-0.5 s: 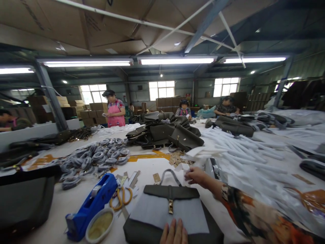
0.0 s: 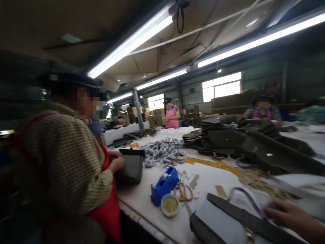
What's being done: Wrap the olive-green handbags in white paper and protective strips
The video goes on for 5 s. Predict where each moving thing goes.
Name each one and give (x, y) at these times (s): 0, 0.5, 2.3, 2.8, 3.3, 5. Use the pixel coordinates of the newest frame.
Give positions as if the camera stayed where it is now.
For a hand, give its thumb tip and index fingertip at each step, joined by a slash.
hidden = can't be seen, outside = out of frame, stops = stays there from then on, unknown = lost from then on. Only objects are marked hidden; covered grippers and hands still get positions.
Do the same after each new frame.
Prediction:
olive-green handbag with white paper under its flap: (241, 229) (241, 229) (247, 230) (243, 193) (246, 204) (246, 227)
translucent white protective strip: (264, 215) (265, 230) outside (224, 194) (239, 200) outside

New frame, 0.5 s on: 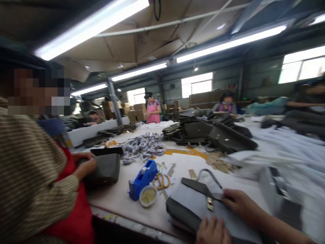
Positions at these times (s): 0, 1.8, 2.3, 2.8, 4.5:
olive-green handbag with white paper under its flap: (208, 211) (211, 201) (210, 173) (211, 181) (211, 199)
translucent white protective strip: (223, 198) (233, 210) (196, 176) (206, 179) (236, 225)
left hand: (229, 241)/(227, 238) (222, 223)/(232, 213) (209, 182)/(205, 168) (217, 189)/(217, 175) (227, 221)/(233, 215)
right hand: (224, 200)/(228, 206) outside (225, 198)/(228, 198) unknown

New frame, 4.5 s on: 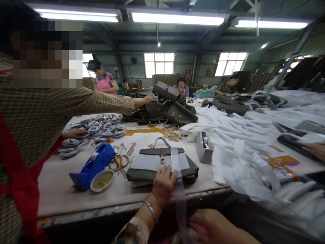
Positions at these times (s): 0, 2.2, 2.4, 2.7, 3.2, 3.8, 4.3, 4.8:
translucent white protective strip: (177, 178) (173, 161) (173, 160) (172, 159) (171, 153) (172, 153) (173, 160) (174, 163)
right hand: (194, 235)/(192, 232) (171, 151)/(170, 146) unknown

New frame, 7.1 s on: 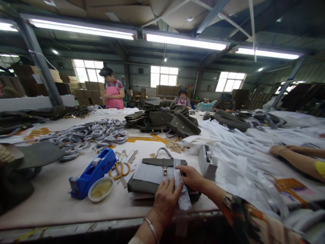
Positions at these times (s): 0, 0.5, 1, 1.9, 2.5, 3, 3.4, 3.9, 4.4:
left hand: (176, 191)/(182, 184) (177, 192)/(182, 185) (175, 191)/(182, 185) (175, 191)/(181, 185) (170, 191)/(181, 186) (168, 190)/(180, 185) (176, 194)/(182, 186) stops
right hand: (185, 178)/(175, 169) (186, 179)/(176, 168) (184, 173)/(176, 165) (181, 175)/(180, 176) (178, 174)/(178, 174) (185, 166)/(181, 164) (187, 218)/(183, 200) (189, 204)/(185, 204) (189, 209)/(186, 210)

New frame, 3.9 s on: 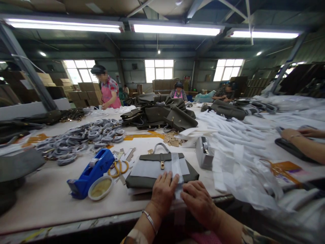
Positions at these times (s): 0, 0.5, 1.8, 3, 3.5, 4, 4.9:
translucent white protective strip: (177, 173) (178, 172) (177, 167) (175, 164) (175, 164) (177, 167) (180, 171)
left hand: (173, 185)/(178, 176) (173, 185)/(179, 176) (170, 178)/(180, 164) (169, 180)/(176, 165) (170, 183)/(177, 167) (171, 183)/(178, 169) (181, 190)/(180, 191)
right hand: (184, 195)/(180, 195) (184, 200)/(182, 201) (183, 191)/(179, 189) (178, 219)/(167, 195) unknown

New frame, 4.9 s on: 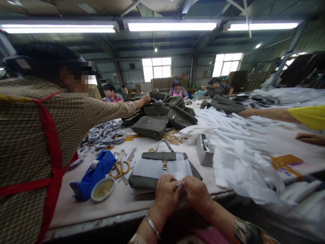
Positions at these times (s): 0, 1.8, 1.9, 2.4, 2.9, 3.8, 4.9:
left hand: (182, 188)/(181, 189) (180, 203)/(191, 203) (181, 205)/(193, 202) (180, 203)/(185, 209) (178, 175)/(179, 179) (179, 175)/(177, 175) (182, 188)/(185, 183)
right hand: (185, 182)/(184, 189) (184, 189)/(182, 185) (184, 189)/(182, 184) (183, 189)/(182, 184) (188, 186)/(184, 185) (184, 175)/(184, 178) (184, 171)/(182, 174)

